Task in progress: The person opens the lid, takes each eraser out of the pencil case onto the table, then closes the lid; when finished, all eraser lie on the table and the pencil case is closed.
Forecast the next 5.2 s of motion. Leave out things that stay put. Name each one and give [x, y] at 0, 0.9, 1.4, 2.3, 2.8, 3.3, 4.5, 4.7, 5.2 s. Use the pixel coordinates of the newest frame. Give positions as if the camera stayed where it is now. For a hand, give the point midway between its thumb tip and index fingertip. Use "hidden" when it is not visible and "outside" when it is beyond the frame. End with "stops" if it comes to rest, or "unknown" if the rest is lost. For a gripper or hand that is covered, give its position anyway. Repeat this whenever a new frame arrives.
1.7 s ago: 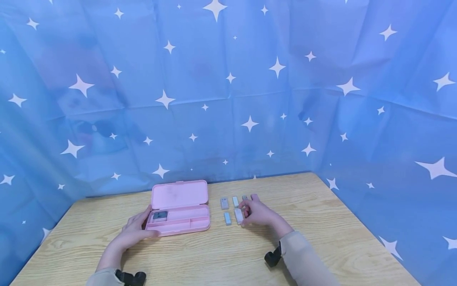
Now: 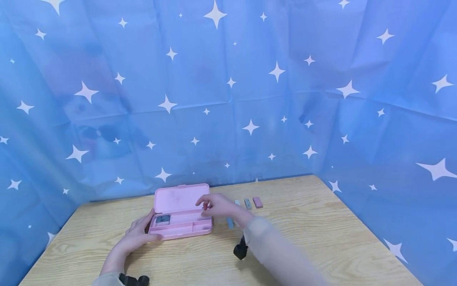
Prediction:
pink eraser: [162, 224] [162, 224] [162, 224] [162, 223] [162, 223] [163, 222] [172, 209] [174, 209] [188, 206]
right hand: [204, 210] [170, 220] [170, 220] [168, 222] [166, 223] [165, 223] [178, 209] [180, 209] [192, 207]

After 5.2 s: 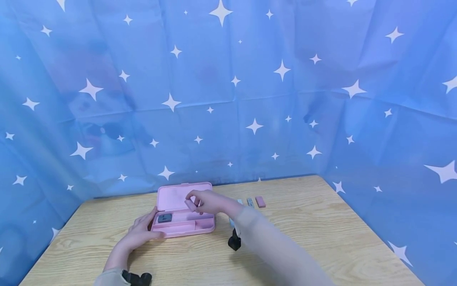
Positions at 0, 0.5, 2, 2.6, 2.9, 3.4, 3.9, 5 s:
pink eraser: [191, 205] [206, 205] [253, 205] [255, 209] [255, 212] [255, 215] stops
right hand: [195, 206] [211, 205] [258, 206] [261, 210] [261, 212] [260, 214] [260, 215] [254, 210]

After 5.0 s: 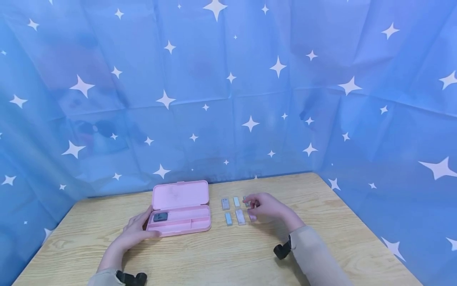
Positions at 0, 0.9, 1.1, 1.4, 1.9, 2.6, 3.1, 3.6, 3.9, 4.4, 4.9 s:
dark blue eraser: [161, 217] [161, 217] [161, 217] [161, 217] [161, 217] [161, 216] [161, 216] [162, 216] [163, 216] [167, 211] [183, 203]
right hand: [250, 208] [186, 206] [180, 209] [174, 212] [168, 216] [166, 218] [166, 218] [165, 219] [166, 219] [174, 212] [188, 205]

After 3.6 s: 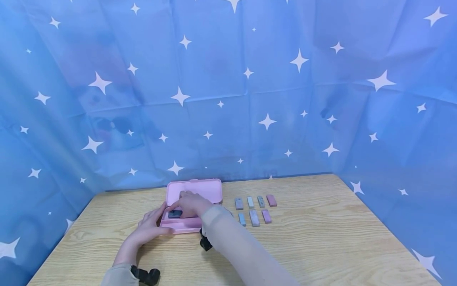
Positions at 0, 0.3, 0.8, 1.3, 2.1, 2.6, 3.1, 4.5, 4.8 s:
dark blue eraser: [175, 214] [176, 214] [181, 208] [196, 202] [214, 202] [231, 201] [251, 203] [278, 206] [279, 211]
right hand: [178, 216] [180, 217] [187, 210] [201, 204] [218, 203] [235, 203] [256, 204] [284, 208] [284, 212]

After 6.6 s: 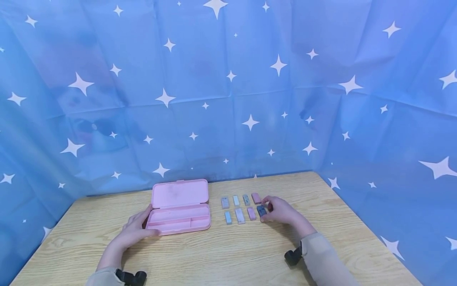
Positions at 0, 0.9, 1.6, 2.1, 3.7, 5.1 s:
pink pencil case: [180, 208] [180, 208] [180, 208] [180, 208] [177, 217] hidden
right hand: [267, 212] [224, 176] [215, 179] [211, 180] [205, 204] unknown

